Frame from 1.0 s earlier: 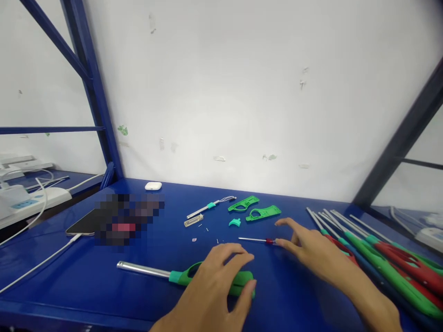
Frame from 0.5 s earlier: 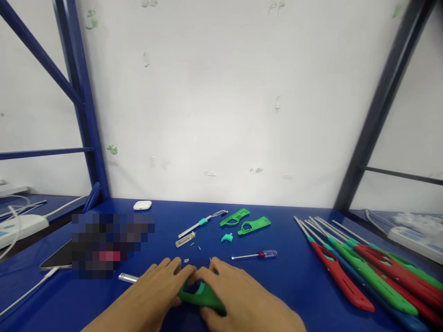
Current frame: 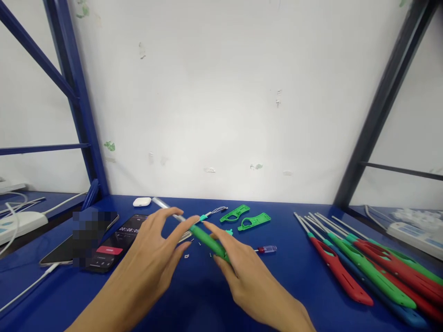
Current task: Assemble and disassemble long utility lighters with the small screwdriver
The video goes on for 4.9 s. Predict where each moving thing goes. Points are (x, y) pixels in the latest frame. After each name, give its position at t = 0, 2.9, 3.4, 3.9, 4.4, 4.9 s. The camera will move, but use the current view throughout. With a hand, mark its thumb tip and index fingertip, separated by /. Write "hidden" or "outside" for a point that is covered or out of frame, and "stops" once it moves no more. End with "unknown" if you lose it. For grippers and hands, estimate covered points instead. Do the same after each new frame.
green utility lighter: hidden (224, 209) (299, 210) (300, 221) (301, 232) (301, 232)
green lighter casing half: (255, 221) (255, 221) (255, 221) (255, 221) (250, 222) (245, 222)
right hand: (221, 258)/(204, 224) (243, 223)/(243, 211) (301, 222)/(293, 205) unknown

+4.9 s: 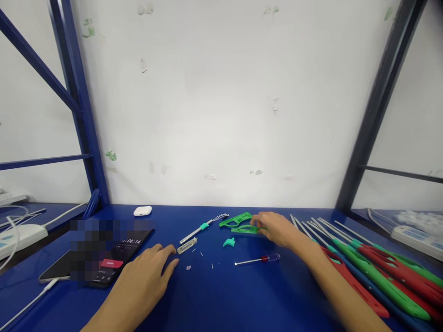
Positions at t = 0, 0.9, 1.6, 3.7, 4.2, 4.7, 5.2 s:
small screwdriver with purple-red handle: (259, 260) (259, 260) (259, 260) (259, 260) (259, 260) (259, 253) (219, 260)
green lighter casing half: (248, 230) (227, 262) (239, 280) (259, 307) stops
green lighter casing half: (236, 219) (236, 219) (235, 224) (242, 276) stops
red utility lighter: (330, 256) (330, 256) (330, 256) (315, 235) (261, 264) (204, 294) (143, 327)
left hand: (169, 257)/(175, 257) (197, 270)/(204, 263) (210, 300)/(212, 299) unknown
right hand: (253, 231)/(251, 222) (231, 258)/(233, 269) (241, 228)/(239, 217) (372, 303)/(388, 282) unknown

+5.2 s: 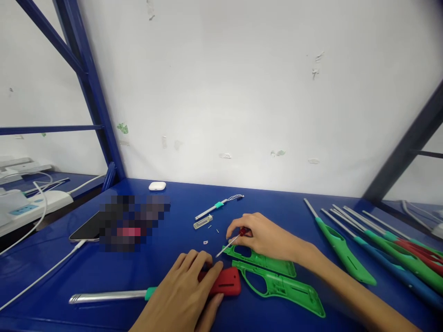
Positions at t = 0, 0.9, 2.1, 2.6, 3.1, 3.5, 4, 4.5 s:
small screwdriver with purple-red handle: (235, 238) (228, 231) (269, 308) (261, 300) (257, 275) (258, 258) (251, 263) (268, 268)
red utility lighter: (165, 291) (162, 292) (161, 291) (159, 293) (160, 292) (159, 292) (154, 293) (162, 292)
left hand: (216, 290)/(225, 267) (212, 287)/(224, 266) (214, 288)/(226, 270) (214, 288)/(226, 271) (214, 288)/(225, 271) (215, 287)/(227, 270) (205, 288)/(224, 291) (218, 279)/(227, 286)
right hand: (230, 239)/(228, 243) (229, 232)/(230, 238) (254, 287)/(243, 282) (260, 285)/(248, 296) (248, 268)/(242, 277) (234, 257)/(243, 276) (219, 270)/(225, 289) (243, 267)/(234, 263)

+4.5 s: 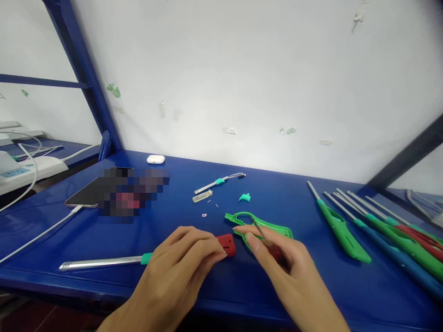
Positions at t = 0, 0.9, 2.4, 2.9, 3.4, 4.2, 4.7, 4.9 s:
small screwdriver with purple-red handle: (267, 241) (242, 258) (268, 234) (282, 231) (275, 231) (246, 228) (250, 227) (253, 223)
left hand: (215, 248)/(224, 255) (227, 243)/(238, 248) (219, 254)/(243, 245) (228, 251)/(247, 235) (226, 258)/(241, 219) (229, 254)/(240, 245) (234, 242)/(237, 256) (230, 241)/(239, 249)
right hand: (241, 238)/(231, 235) (229, 263)/(220, 247) (262, 238)/(256, 230) (280, 233)/(282, 238) (276, 216)/(267, 227) (240, 223)/(239, 236) (256, 216)/(236, 190) (251, 212)/(240, 198)

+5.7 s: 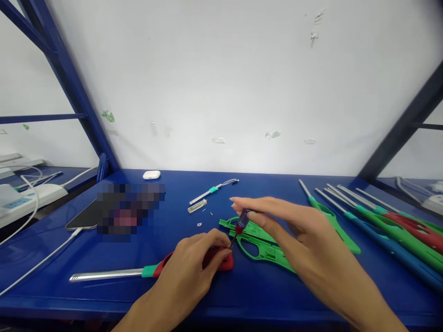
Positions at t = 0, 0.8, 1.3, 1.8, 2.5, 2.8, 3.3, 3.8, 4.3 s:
small screwdriver with purple-red handle: (237, 231) (233, 233) (233, 241) (233, 237) (235, 238) (234, 239) (232, 235) (236, 239) (233, 232)
left hand: (223, 248)/(229, 251) (223, 253)/(228, 258) (219, 247)/(227, 259) (221, 250)/(229, 256) (225, 249)/(229, 265) (224, 249)/(226, 267) (227, 250)/(232, 266) (228, 251)/(231, 266) (226, 252)/(228, 268)
right hand: (248, 212)/(227, 208) (232, 215)/(223, 210) (240, 212)/(217, 207) (232, 223)/(223, 219) (240, 222)/(217, 224) (229, 222)/(220, 224) (234, 229)/(213, 215) (247, 228)/(218, 222) (220, 227)/(224, 223)

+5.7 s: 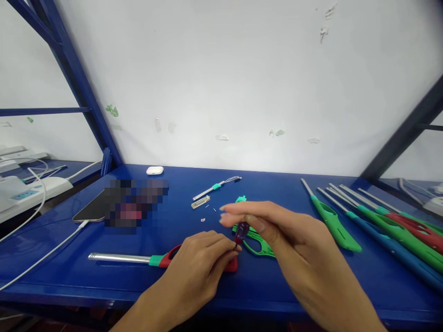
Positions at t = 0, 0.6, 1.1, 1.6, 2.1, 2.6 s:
right hand: (251, 216)/(222, 213) (252, 221)/(224, 212) (242, 224)/(224, 209) (235, 235)/(233, 214) (241, 226)/(232, 194) (244, 224)/(233, 203)

